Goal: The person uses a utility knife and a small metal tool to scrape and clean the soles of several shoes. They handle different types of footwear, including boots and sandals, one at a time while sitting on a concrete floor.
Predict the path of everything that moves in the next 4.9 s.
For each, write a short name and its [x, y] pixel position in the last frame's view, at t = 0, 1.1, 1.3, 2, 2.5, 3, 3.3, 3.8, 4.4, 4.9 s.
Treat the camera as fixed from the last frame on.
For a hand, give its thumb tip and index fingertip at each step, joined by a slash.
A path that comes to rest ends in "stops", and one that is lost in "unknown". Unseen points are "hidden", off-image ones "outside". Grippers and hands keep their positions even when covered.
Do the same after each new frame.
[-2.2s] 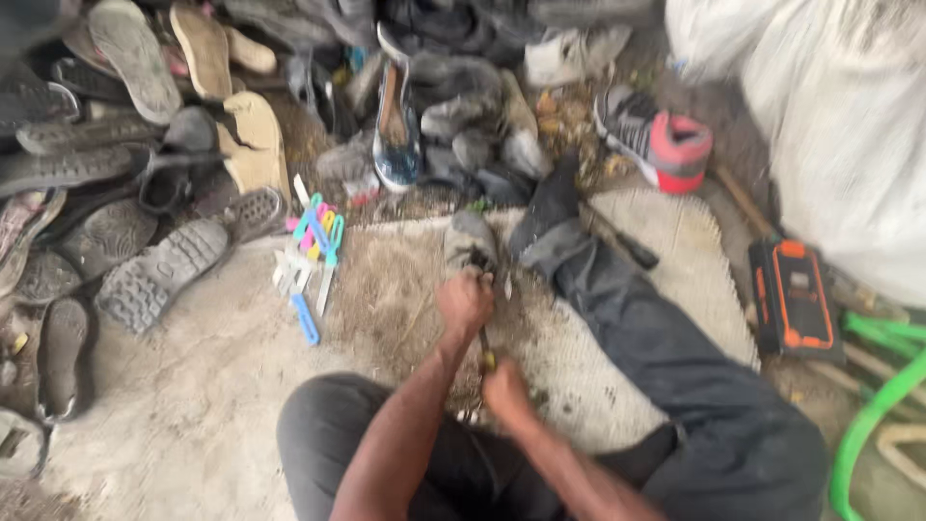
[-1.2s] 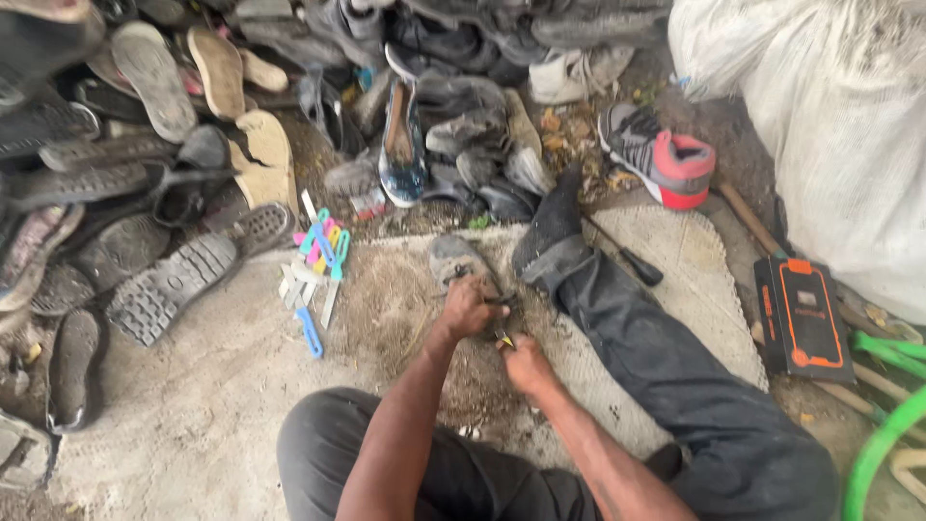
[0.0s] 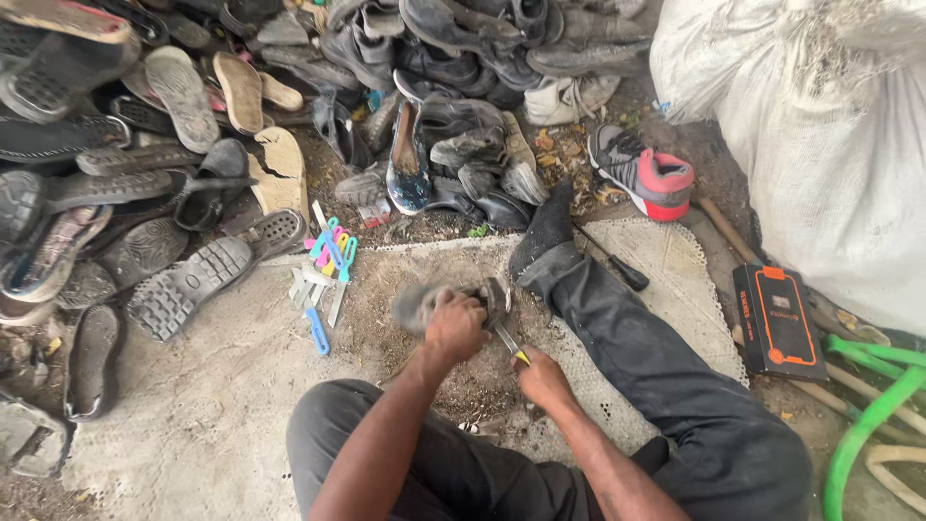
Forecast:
yellow-handled utility knife: [518, 352] [499, 364] [491, 359] [480, 394] [515, 367] [497, 362] [490, 362] [482, 372] [486, 416] [484, 421]
worn grey shoe with dark sole: [449, 305] [446, 319] [449, 324] [448, 319] [468, 316] [463, 313] stops
left hand: [494, 335]/[483, 326] [479, 306]/[479, 309] [480, 310]/[480, 312] [474, 295]/[471, 300] [496, 309]/[474, 276] [480, 295]/[469, 280] [477, 293]/[469, 277] [472, 291]/[465, 278] [470, 291]/[458, 279] [461, 284]/[451, 280]
right hand: [515, 359]/[517, 353] [494, 368]/[497, 364] [488, 365]/[489, 363] [481, 399]/[478, 394] [509, 372]/[511, 366] [492, 368]/[493, 366] [484, 368]/[485, 366] [480, 376]/[475, 375] [484, 416]/[480, 419] [487, 419]/[472, 415]

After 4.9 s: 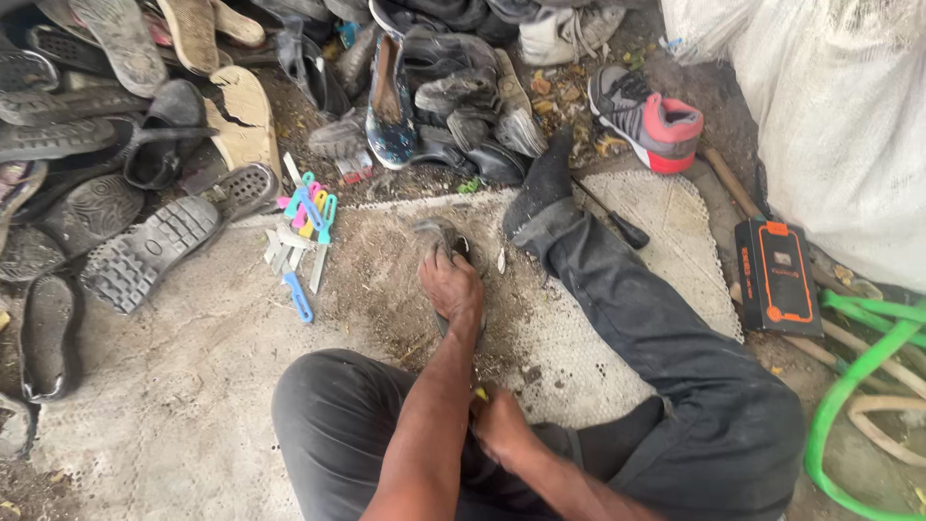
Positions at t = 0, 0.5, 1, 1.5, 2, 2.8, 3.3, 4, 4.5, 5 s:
yellow-handled utility knife: [480, 392] [517, 339] [501, 313] [494, 328] [512, 309] [502, 343] [513, 320] [507, 342] [489, 348] [484, 355]
worn grey shoe with dark sole: [453, 278] [439, 288] [423, 281] [431, 287] [437, 299] [440, 292] [442, 295] stops
left hand: [453, 252]/[442, 247] [439, 261]/[397, 246] [483, 275]/[474, 268] [475, 262]/[469, 265] [491, 264]/[473, 263] [474, 245]/[463, 249] [488, 248]/[468, 241] [490, 269]/[479, 249] [489, 264]/[479, 251] [488, 259]/[478, 252]
right hand: [483, 391]/[468, 386] [511, 346]/[513, 340] [496, 322]/[500, 314] [493, 333]/[495, 331] [506, 313]/[510, 311] [497, 347]/[503, 344] [510, 328]/[512, 327] [498, 346]/[498, 341] [482, 354]/[485, 353] [482, 365]/[480, 365]

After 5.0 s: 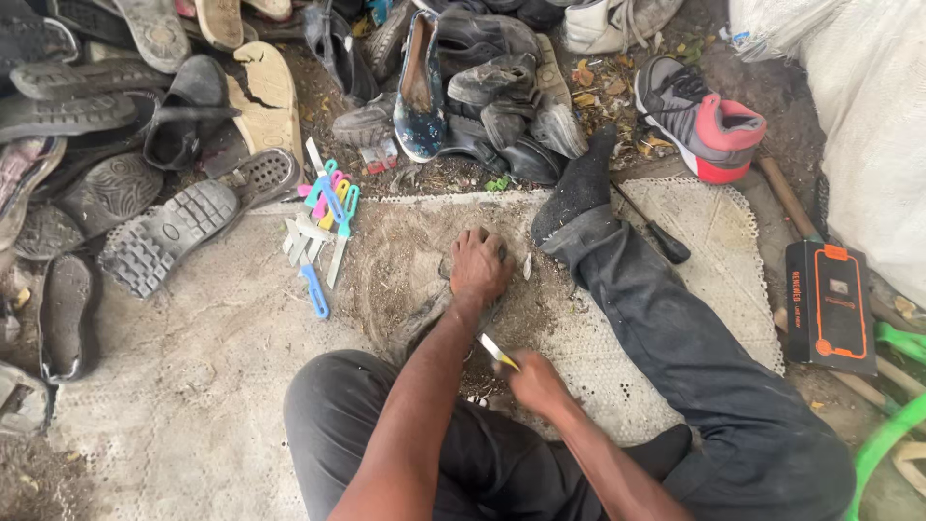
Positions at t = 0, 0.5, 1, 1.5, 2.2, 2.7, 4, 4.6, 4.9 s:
yellow-handled utility knife: [502, 357] [538, 387] [582, 357] [538, 346] [513, 344] [583, 357] [556, 328] stops
worn grey shoe with dark sole: [463, 297] [480, 297] [478, 298] [478, 298] [483, 302] [480, 308] [410, 241] hidden hidden
grey shoe upper piece: hidden hidden [451, 256] [41, 407] [424, 325] [423, 244] hidden hidden hidden
blue floral flat shoe: [420, 91] [420, 91] [420, 91] [420, 91] [420, 91] [420, 91] [420, 91] [420, 70] [418, 116]
left hand: [513, 258]/[503, 249] [515, 249]/[492, 219] [463, 274]/[460, 252] [23, 421]/[41, 402] [493, 314]/[475, 263] [397, 281]/[421, 244] [387, 256]/[373, 241] [416, 125]/[412, 137] [402, 160]/[395, 168]
right hand: [499, 368]/[497, 367] [533, 394]/[530, 387] [567, 354]/[570, 345] [537, 344]/[536, 329] [512, 342]/[500, 326] [581, 360]/[572, 336] [552, 331]/[551, 309] [540, 336]/[541, 317] [541, 337]/[544, 315]

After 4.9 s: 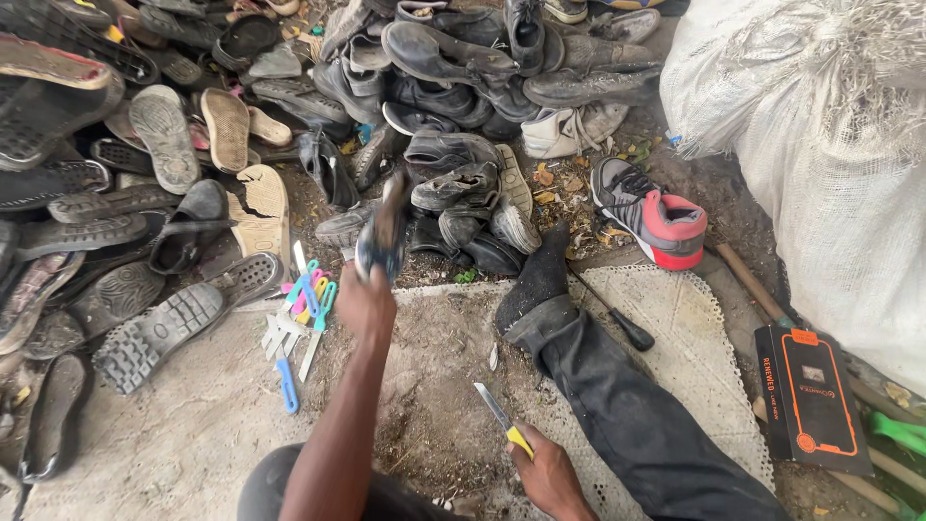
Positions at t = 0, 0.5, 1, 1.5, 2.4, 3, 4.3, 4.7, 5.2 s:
yellow-handled utility knife: [514, 433] hidden hidden hidden [489, 481] [506, 436] [524, 452] stops
blue floral flat shoe: [383, 236] [462, 417] [466, 450] [471, 435] [405, 364] [402, 376] [457, 387] [453, 380] [458, 378]
left hand: [374, 271]/[368, 278] [487, 473]/[464, 454] [484, 481]/[471, 441] [481, 454]/[476, 426] [352, 356]/[378, 366] [373, 380]/[343, 371] [459, 413]/[442, 390] [446, 395]/[442, 395] [444, 388]/[445, 398]
right hand: [510, 442]/[514, 418] [494, 439]/[480, 442] [514, 431]/[488, 416] [518, 409]/[497, 394] [403, 515]/[352, 498] [518, 452]/[519, 417] [544, 459]/[538, 445] [517, 462]/[522, 441] [518, 459]/[523, 438]

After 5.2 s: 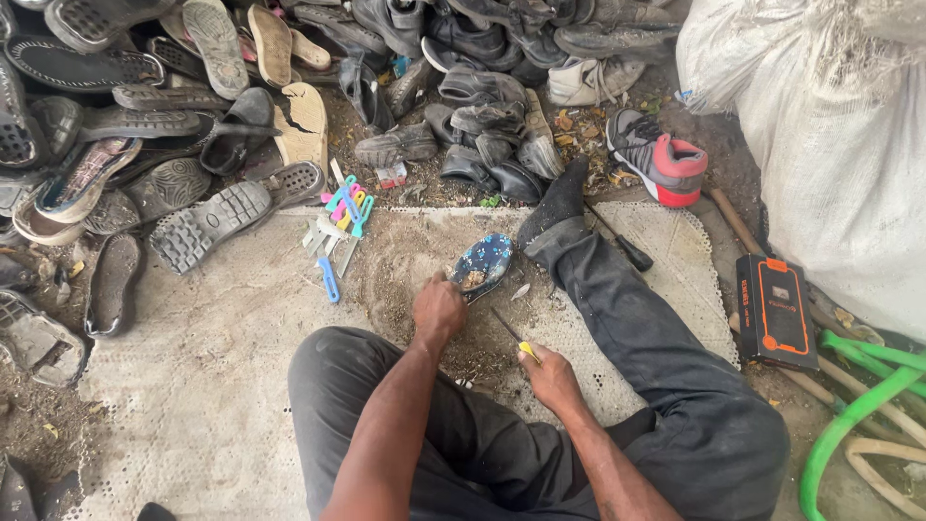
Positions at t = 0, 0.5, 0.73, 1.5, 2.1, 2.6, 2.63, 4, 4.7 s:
yellow-handled utility knife: [522, 344] [484, 309] [469, 293] [480, 327] [473, 307] [470, 311] [471, 313] [468, 322] [495, 335]
blue floral flat shoe: [473, 276] [472, 273] [470, 271] [467, 277] [464, 271] [468, 276] [469, 277] [460, 262] [457, 255]
left hand: [457, 293]/[456, 305] [460, 300]/[459, 301] [462, 298]/[459, 298] [456, 300]/[461, 295] [452, 295]/[460, 294] [462, 291]/[462, 301] [463, 291]/[462, 300] [464, 283]/[467, 287] [480, 309]/[476, 301]
right hand: [520, 352]/[524, 339] [487, 316]/[492, 314] [475, 304]/[482, 307] [486, 337]/[490, 337] [478, 319]/[482, 318] [478, 320]/[472, 332] [478, 323]/[471, 333] [471, 331]/[471, 337] [497, 339]/[495, 340]

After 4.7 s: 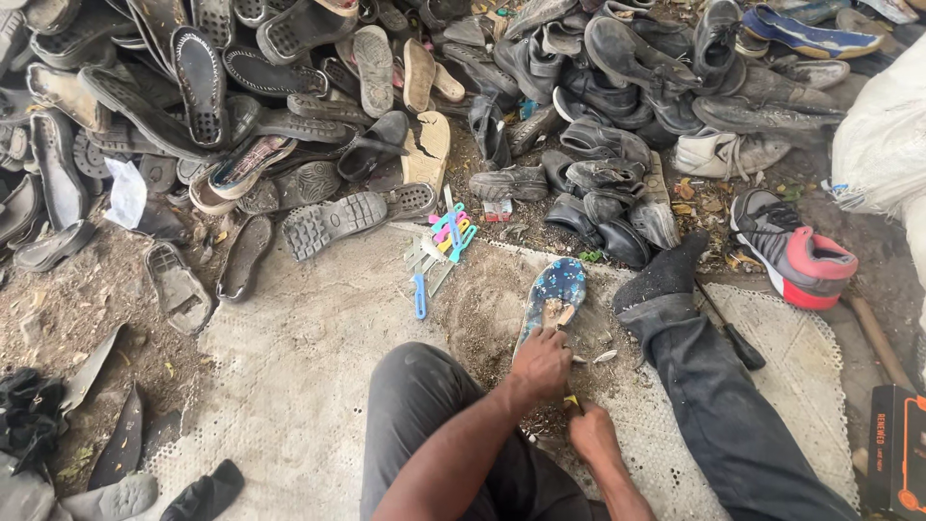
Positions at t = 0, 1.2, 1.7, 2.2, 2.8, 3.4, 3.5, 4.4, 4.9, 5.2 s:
yellow-handled utility knife: [572, 401] [568, 381] [566, 376] [560, 378] [555, 400] [581, 426] [593, 418] [600, 395] stops
blue floral flat shoe: [551, 308] [550, 314] [540, 315] [544, 315] [554, 316] [547, 312] [544, 312] [569, 358] [578, 361] [578, 350]
left hand: [563, 370]/[559, 360] [557, 341]/[558, 339] [562, 342]/[563, 340] [562, 339]/[566, 342] [564, 340]/[565, 340] [560, 326]/[566, 328] [554, 318]/[561, 322] [546, 343]/[552, 354] [542, 361]/[541, 361] [546, 339]/[547, 348]
right hand: [572, 404]/[568, 403] [564, 386]/[566, 394] [565, 375]/[564, 380] [560, 384]/[560, 390] [554, 409]/[555, 412] [572, 432]/[581, 436] [581, 432]/[600, 423] [559, 406]/[547, 402] [561, 415]/[549, 407] [561, 411]/[555, 411]

